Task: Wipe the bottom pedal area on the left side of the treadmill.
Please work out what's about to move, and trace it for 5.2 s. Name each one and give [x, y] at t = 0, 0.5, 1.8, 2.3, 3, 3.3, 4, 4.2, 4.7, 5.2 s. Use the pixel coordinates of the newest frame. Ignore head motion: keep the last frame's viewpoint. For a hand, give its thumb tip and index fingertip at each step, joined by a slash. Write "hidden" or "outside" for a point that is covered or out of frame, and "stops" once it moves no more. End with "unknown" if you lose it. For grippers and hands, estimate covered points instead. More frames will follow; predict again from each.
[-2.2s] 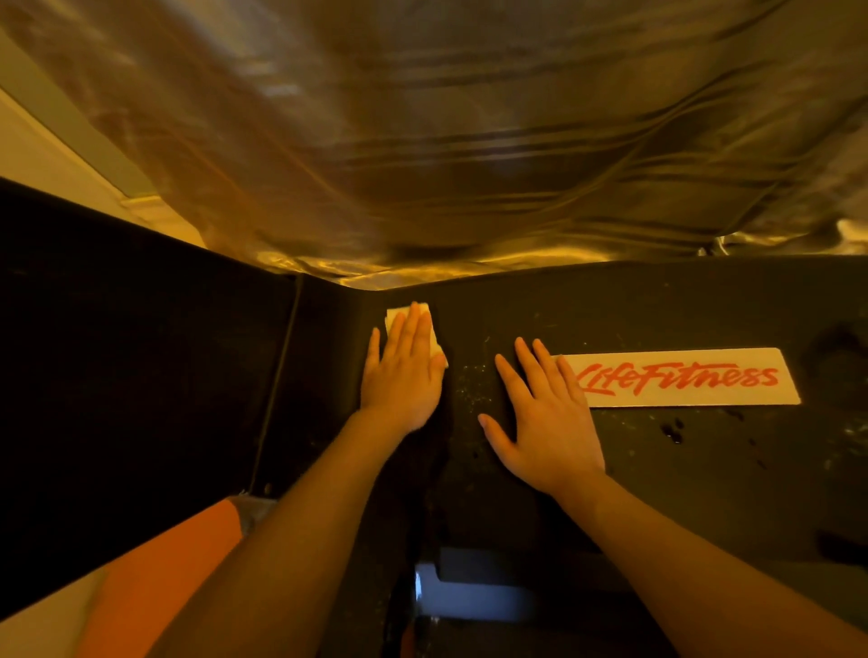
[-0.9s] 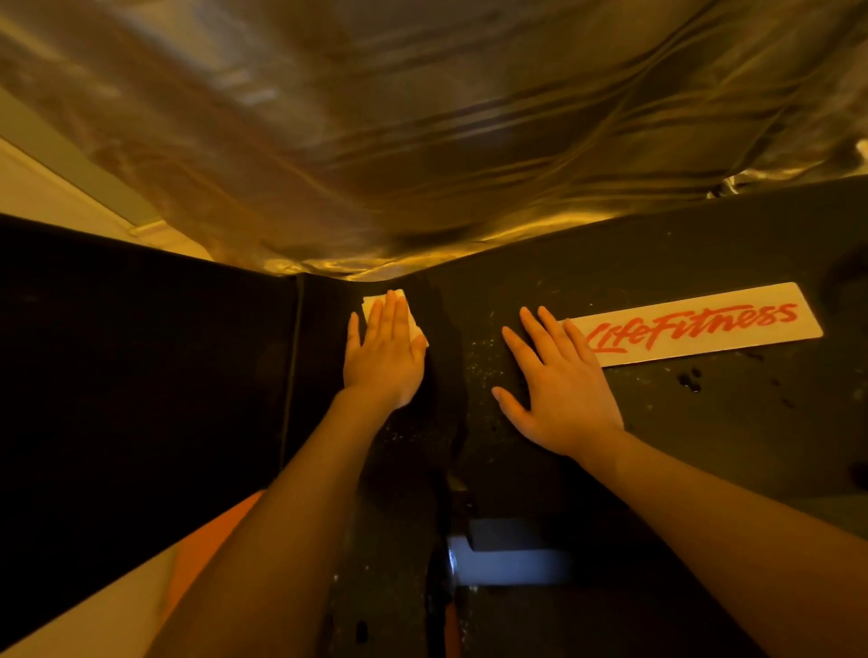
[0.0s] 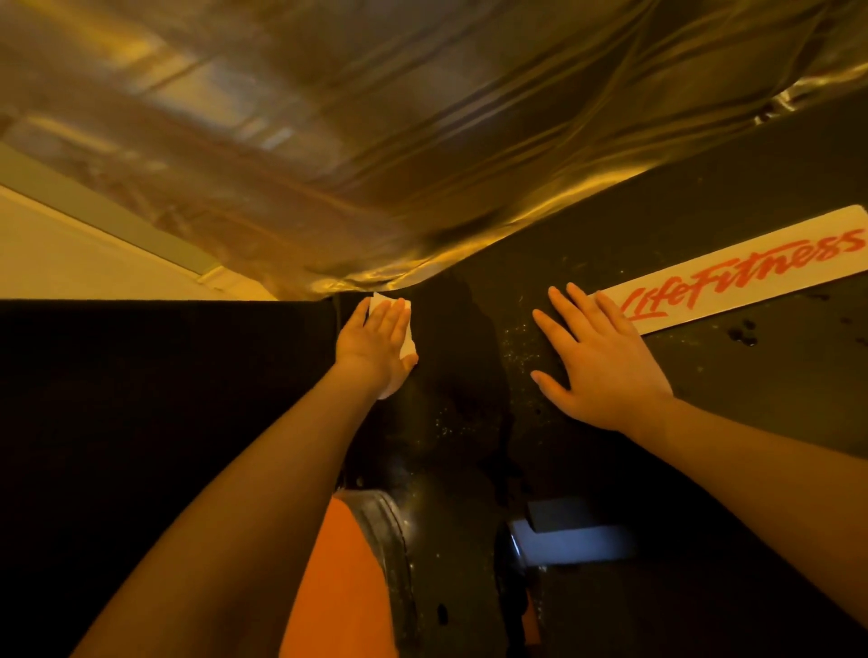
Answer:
folded white wet wipe: [392, 334] [370, 331] [409, 388] [399, 418] [373, 445] [439, 441] [482, 445] [448, 454] [427, 477] [401, 490]
left hand: [415, 348]/[406, 301] [393, 354]/[395, 305] [456, 406]/[425, 352] [445, 439]/[403, 382] [439, 476]/[380, 416] [503, 462]/[442, 407] [531, 473]/[480, 414] [506, 472]/[448, 417] [480, 504]/[427, 441] [458, 503]/[402, 465]
right hand: [530, 367]/[538, 307] [532, 368]/[542, 313] [530, 365]/[538, 306] [529, 367]/[535, 302] [529, 366]/[535, 303] [543, 399]/[552, 346] [552, 409]/[560, 351] stops

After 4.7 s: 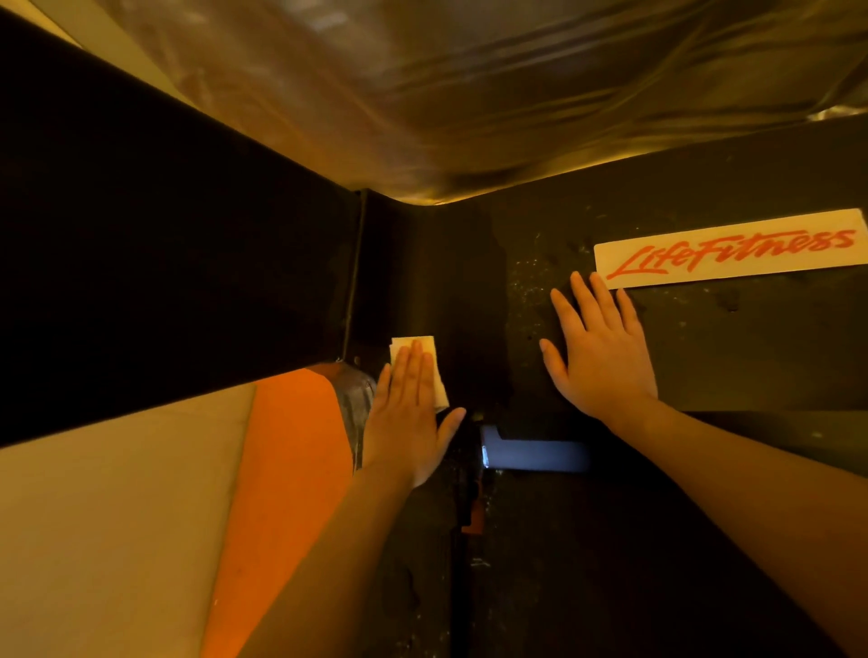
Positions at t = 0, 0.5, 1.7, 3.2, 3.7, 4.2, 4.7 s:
folded white wet wipe: [416, 373] [388, 382] [404, 442] [404, 447] [365, 406] [377, 393] [379, 417]
left hand: [460, 403]/[422, 344] [438, 402]/[393, 363] [464, 459]/[411, 419] [421, 460]/[409, 444] [357, 395]/[351, 391] [411, 378]/[357, 373] [424, 424]/[375, 408]
right hand: [545, 337]/[563, 290] [543, 336]/[563, 289] [486, 421]/[485, 374] [486, 419]/[485, 373] [466, 419]/[465, 374] [454, 423]/[457, 379] [461, 424]/[461, 381]

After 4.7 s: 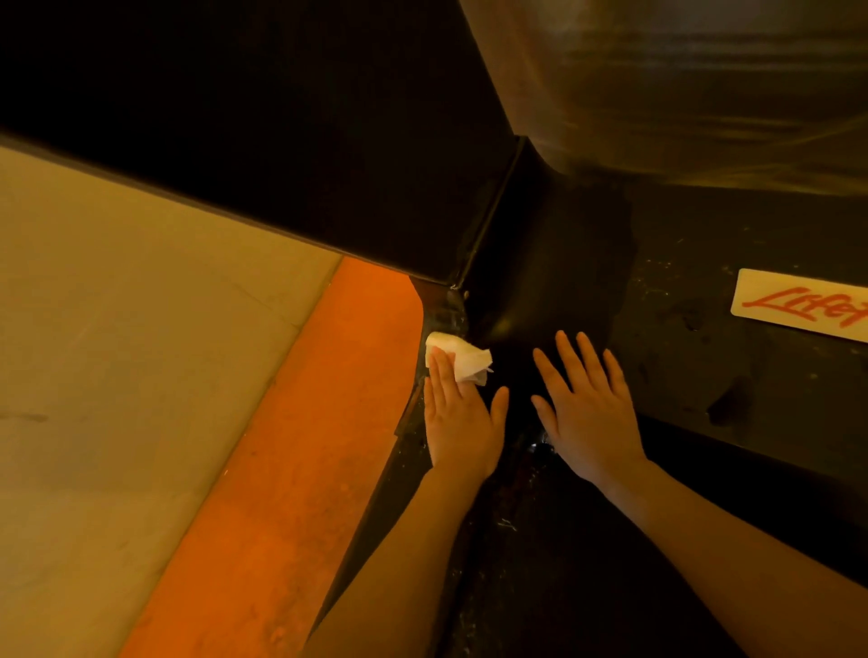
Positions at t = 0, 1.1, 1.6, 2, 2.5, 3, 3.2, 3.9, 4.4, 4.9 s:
folded white wet wipe: [458, 358] [455, 336] [460, 338] [467, 334] [470, 341] [461, 337] [457, 360] [458, 345] [462, 351] [459, 367]
left hand: [503, 379]/[454, 349] [450, 336]/[444, 324] [452, 339]/[450, 326] [459, 337]/[458, 324] [460, 335]/[457, 322] [451, 337]/[451, 322] [448, 362]/[450, 347] [450, 341]/[454, 330] [455, 349]/[458, 337] [451, 363]/[458, 351]

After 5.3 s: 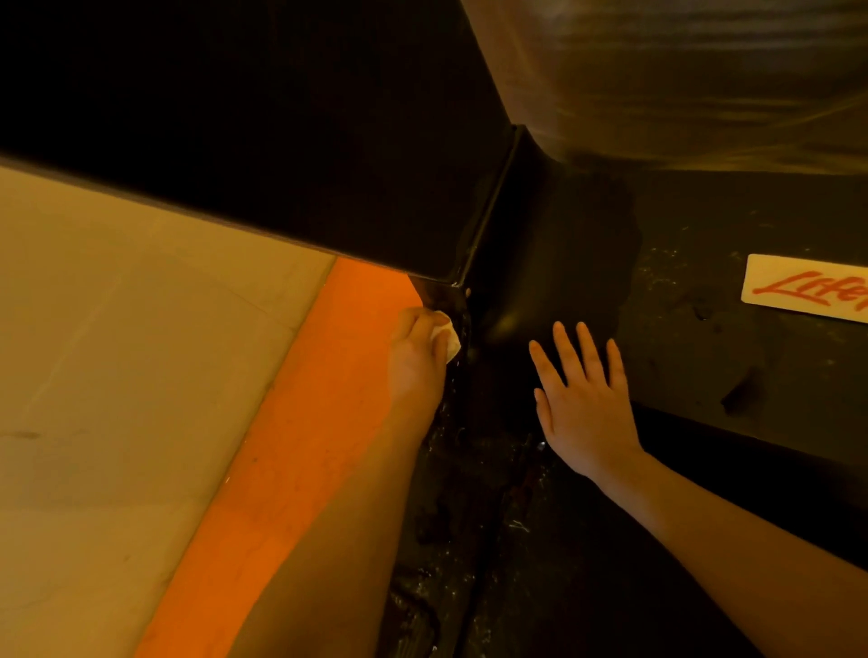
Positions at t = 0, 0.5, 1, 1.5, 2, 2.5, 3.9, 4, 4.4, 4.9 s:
folded white wet wipe: [445, 336] [436, 334] [435, 335] [432, 376] [451, 378] [460, 375] [431, 422] [435, 407] [431, 440] [483, 408]
left hand: [441, 336]/[448, 326] [429, 331]/[433, 321] [426, 325]/[428, 321] [428, 372]/[431, 359] [447, 375]/[449, 359] [455, 370]/[458, 357] [440, 441]/[441, 411] [445, 426]/[445, 395] [446, 468]/[445, 431] [492, 426]/[489, 382]
right hand: [538, 388]/[540, 345] [509, 391]/[515, 344] [510, 391]/[514, 343] [509, 392]/[514, 343] [510, 392]/[515, 343] [510, 392]/[515, 343] [510, 391]/[516, 341] [511, 391]/[516, 341] [521, 392]/[524, 346] [548, 392]/[547, 349]

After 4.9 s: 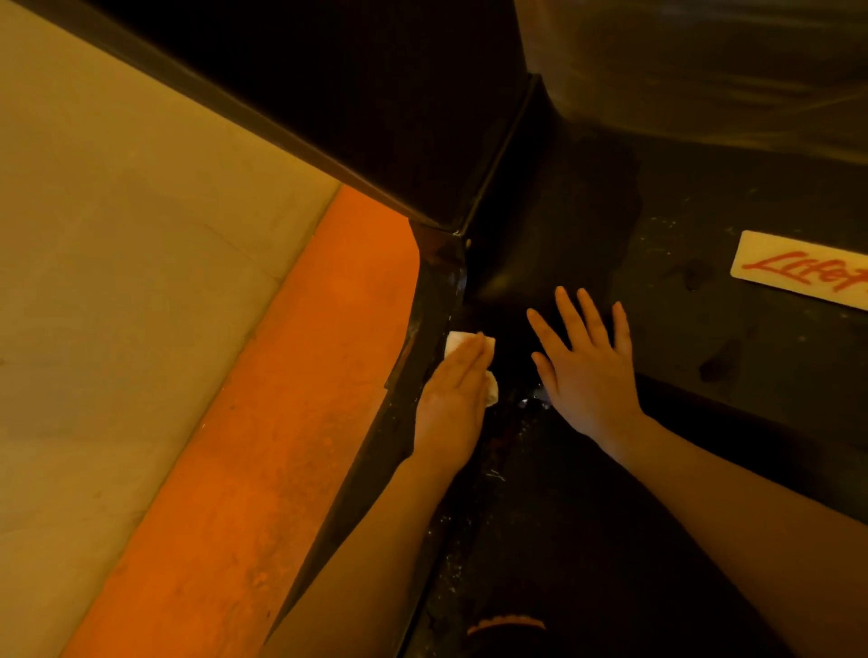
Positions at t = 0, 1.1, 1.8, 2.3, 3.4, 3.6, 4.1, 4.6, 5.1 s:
folded white wet wipe: [471, 362] [491, 350] [421, 382] [417, 364] [415, 343] [415, 346] [399, 385] [498, 325] [550, 313]
left hand: [478, 380]/[479, 338] [523, 371]/[497, 320] [454, 400]/[419, 355] [436, 365]/[406, 331] [434, 348]/[409, 313] [423, 355]/[405, 321] [416, 408]/[382, 363] [517, 359]/[514, 304] [569, 345]/[558, 293]
right hand: [536, 350]/[539, 309] [554, 349]/[560, 308] [492, 381]/[501, 334] [491, 378]/[499, 334] [491, 379]/[498, 334] [491, 378]/[499, 333] [492, 379]/[501, 333] [557, 333]/[569, 286] [637, 297]/[660, 250]

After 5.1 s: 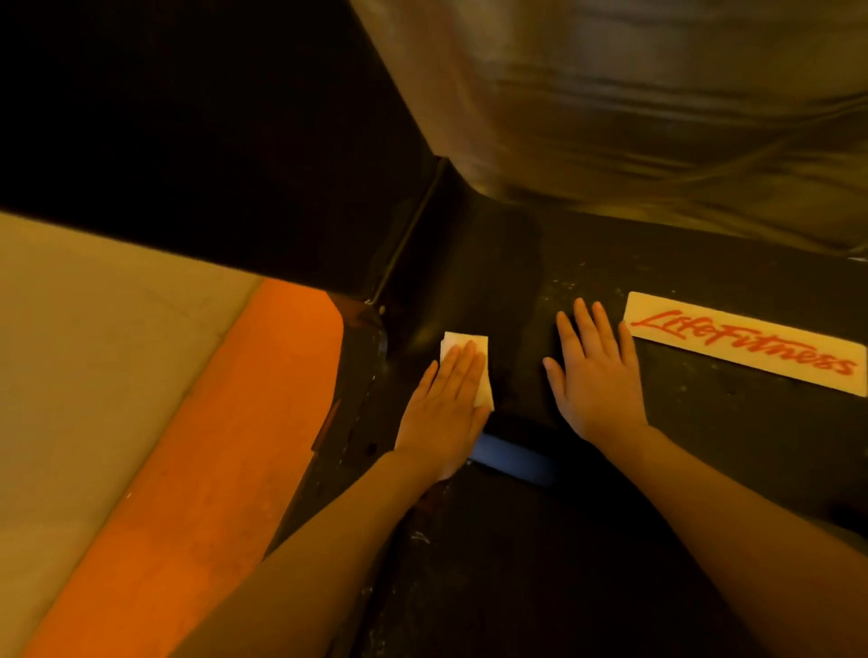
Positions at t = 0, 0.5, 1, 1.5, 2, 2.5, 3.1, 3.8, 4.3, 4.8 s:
folded white wet wipe: [467, 370] [520, 270] [541, 219] [534, 279] [557, 231] [551, 292] [571, 267] [589, 246] [595, 255] [599, 284]
left hand: [484, 401]/[474, 351] [533, 295]/[532, 251] [554, 239]/[554, 201] [552, 295]/[549, 269] [572, 239]/[573, 204] [564, 307]/[568, 261] [586, 282]/[591, 236] [604, 263]/[608, 218] [611, 272]/[616, 226] [612, 305]/[619, 258]
right hand: [544, 353]/[563, 309] [568, 304]/[589, 264] [571, 304]/[589, 271] [570, 305]/[588, 271] [571, 304]/[587, 272] [635, 306]/[649, 280] [636, 308]/[648, 280] [635, 309]/[648, 281] [634, 308]/[647, 281] [640, 312]/[649, 281]

